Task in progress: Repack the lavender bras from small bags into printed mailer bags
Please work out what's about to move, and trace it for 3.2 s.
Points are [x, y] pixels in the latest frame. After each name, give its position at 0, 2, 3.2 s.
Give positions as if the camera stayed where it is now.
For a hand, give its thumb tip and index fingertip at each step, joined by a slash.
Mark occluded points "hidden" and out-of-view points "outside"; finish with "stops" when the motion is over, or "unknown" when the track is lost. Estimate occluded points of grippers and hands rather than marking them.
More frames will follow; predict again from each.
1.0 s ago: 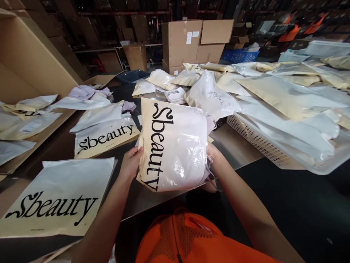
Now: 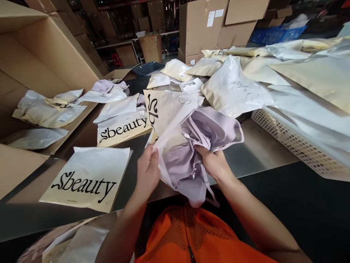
lavender bra: [200, 150] [180, 158] [167, 170]
crinkled Sbeauty plastic bag: [167, 121] [115, 245] [115, 245]
left hand: [158, 148]/[161, 148] [130, 198]/[127, 191] [113, 252]/[119, 252]
right hand: [194, 142]/[196, 132] [199, 177]/[198, 179] unknown

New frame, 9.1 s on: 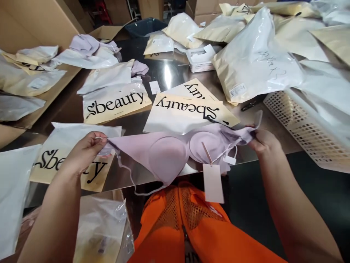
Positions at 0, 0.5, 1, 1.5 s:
lavender bra: [183, 150] [178, 154] [184, 150] [189, 155]
right hand: [255, 113]/[255, 125] [313, 101]/[282, 113] [309, 92]/[277, 99] [234, 145]/[217, 126]

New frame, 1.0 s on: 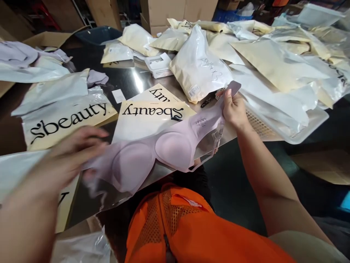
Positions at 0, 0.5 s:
lavender bra: [155, 153] [146, 159]
right hand: [230, 88]/[216, 95] [178, 141]/[168, 126]

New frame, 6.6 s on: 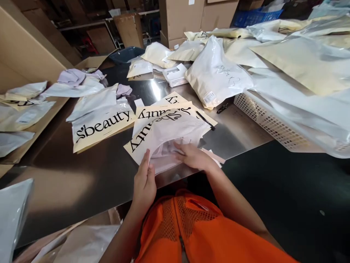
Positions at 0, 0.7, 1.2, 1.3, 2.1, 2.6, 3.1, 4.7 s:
lavender bra: [168, 155] [166, 153] [164, 148] [164, 146] hidden hidden hidden hidden
flat printed Sbeauty mailer bag: [167, 137] [167, 137] [170, 136] [172, 136] [170, 143] [165, 142] [155, 143] hidden
right hand: [174, 159]/[171, 154] [192, 165]/[202, 159] [190, 161]/[196, 163] [186, 144]/[191, 143] [189, 156]/[186, 154] [178, 151]/[177, 156] [200, 142]/[198, 152] unknown

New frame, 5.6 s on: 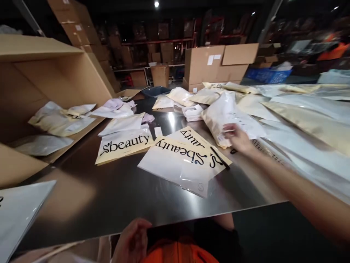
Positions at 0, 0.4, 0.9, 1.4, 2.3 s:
glossy Sbeauty plastic bag: [125, 145] [125, 145] [124, 144] [141, 169] [135, 188]
left hand: [139, 221]/[148, 228] [137, 191]/[140, 186] [152, 140]/[151, 136] [105, 181]/[109, 173] [96, 242]/[88, 260]
right hand: [224, 130]/[224, 126] [154, 194]/[152, 179] [157, 187]/[155, 180] [171, 178]/[165, 185] [164, 173]/[167, 181]

